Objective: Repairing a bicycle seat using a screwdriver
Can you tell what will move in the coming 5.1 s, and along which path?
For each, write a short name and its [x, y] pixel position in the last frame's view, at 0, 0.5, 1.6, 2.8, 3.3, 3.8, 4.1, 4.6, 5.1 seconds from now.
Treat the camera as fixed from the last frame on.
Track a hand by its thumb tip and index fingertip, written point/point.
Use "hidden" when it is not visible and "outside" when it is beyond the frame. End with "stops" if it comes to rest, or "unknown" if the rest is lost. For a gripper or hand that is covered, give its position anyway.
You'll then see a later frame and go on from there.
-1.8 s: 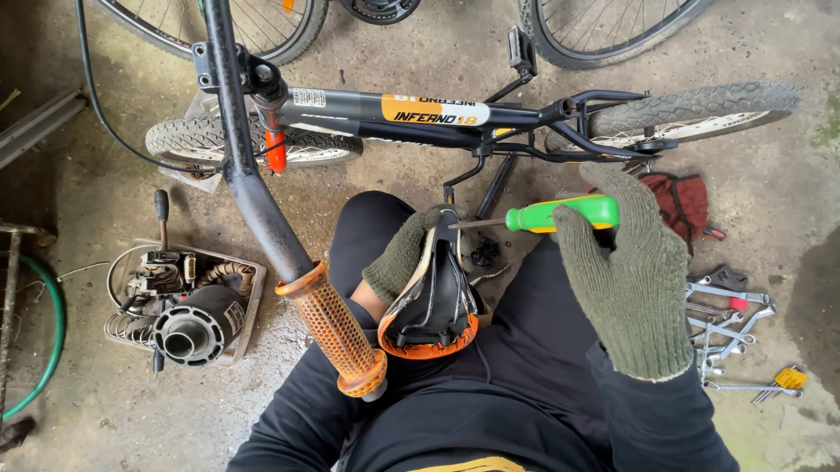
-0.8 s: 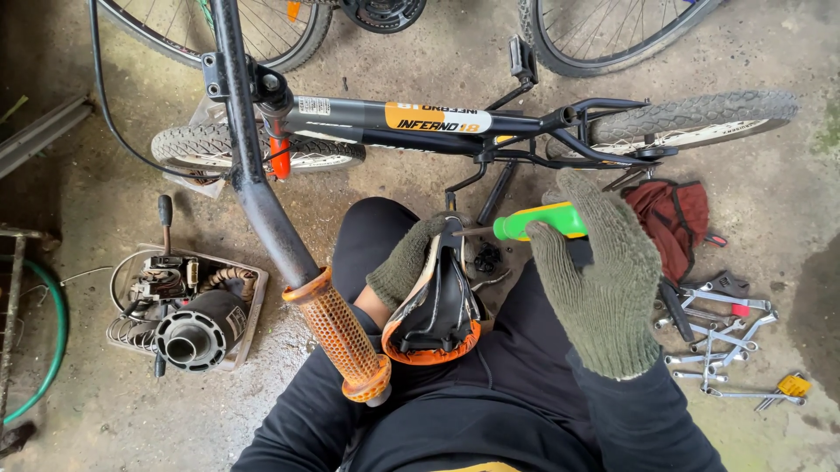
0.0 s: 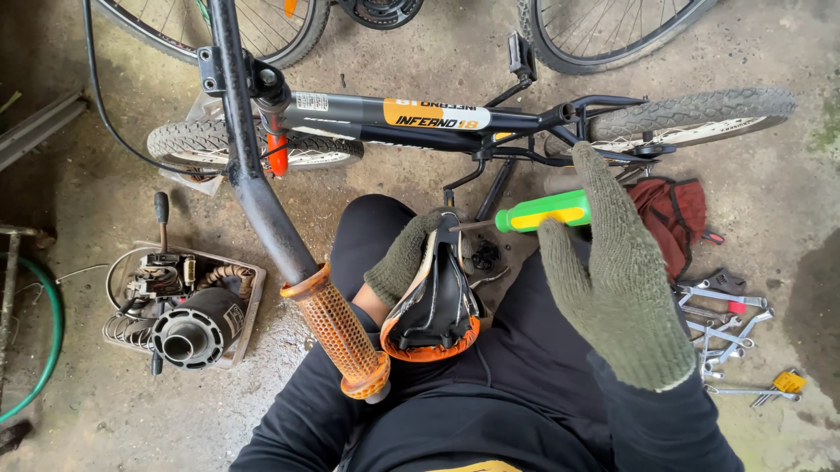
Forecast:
green and yellow screwdriver: [528, 216] [536, 218] [525, 228] [626, 276] [608, 206] [594, 201] [586, 205] [629, 178] [622, 133]
orange and black bicycle seat: [433, 299] [432, 296] [430, 297] [445, 278] [446, 278] [447, 273] [449, 271] [439, 281] [454, 276]
left hand: [448, 240]/[461, 221] [447, 242]/[458, 217] [446, 237]/[460, 219] [429, 200]/[446, 195] [420, 198]/[440, 195] [422, 197]/[439, 192] [425, 194]/[445, 192] [418, 206]/[437, 199] [435, 200]/[451, 198]
right hand: [548, 225]/[582, 155] [553, 223]/[588, 174] [530, 238]/[552, 194] [696, 242]/[691, 231] [651, 226]/[634, 221] [612, 216]/[617, 205] [591, 211]/[619, 196] [650, 186]/[683, 185] [636, 123]/[702, 111]

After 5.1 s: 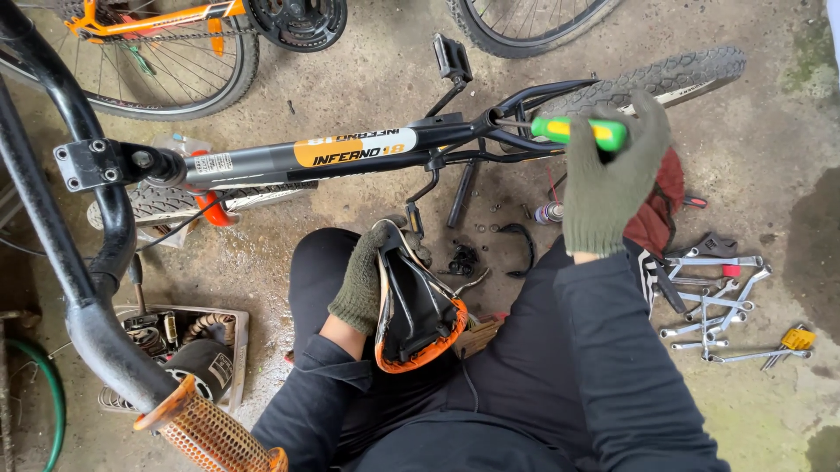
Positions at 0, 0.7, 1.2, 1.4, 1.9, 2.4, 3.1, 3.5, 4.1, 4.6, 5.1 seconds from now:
green and yellow screwdriver: [559, 128] [512, 104] [522, 104] stops
orange and black bicycle seat: [413, 305] [419, 305] [432, 289] [454, 273] [553, 172] [553, 132] [563, 120] stops
left hand: [383, 229]/[402, 220] [384, 229]/[402, 219] [395, 216]/[413, 207] [411, 200]/[427, 192] [432, 205]/[439, 201] [471, 217]/[473, 218] [498, 211]/[498, 212] [518, 208]/[515, 211] [533, 203]/[527, 207] [501, 195]/[513, 198] [475, 210]/[495, 215]
right hand: [571, 116]/[635, 96] [513, 98]/[537, 58] [486, 267]/[477, 249] [476, 286]/[480, 247] [571, 207]/[576, 193] [565, 156]/[583, 145] [600, 149]/[574, 160] [669, 197]/[662, 201] [528, 271]/[534, 272] [517, 263]/[524, 265] [526, 257]/[528, 260]

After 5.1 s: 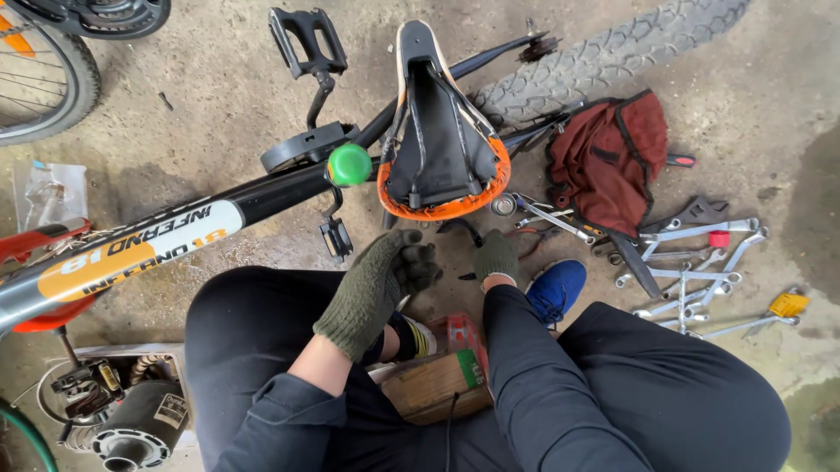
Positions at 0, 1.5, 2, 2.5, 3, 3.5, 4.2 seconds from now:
curved black plastic seat guard: [472, 232] [399, 394] [397, 400] [426, 382] [437, 384] [461, 340] [471, 253]
left hand: [386, 236]/[415, 234] [394, 243]/[419, 238] [398, 246]/[423, 240] [401, 239]/[428, 233] [397, 255]/[441, 251] [384, 250]/[429, 241] [361, 250]/[367, 296]
right hand: [484, 246]/[488, 247] [418, 372]/[434, 342] [414, 384]/[421, 357] [428, 383]/[449, 343] [448, 389]/[464, 361] [474, 360]/[497, 327] [506, 318]/[513, 291]

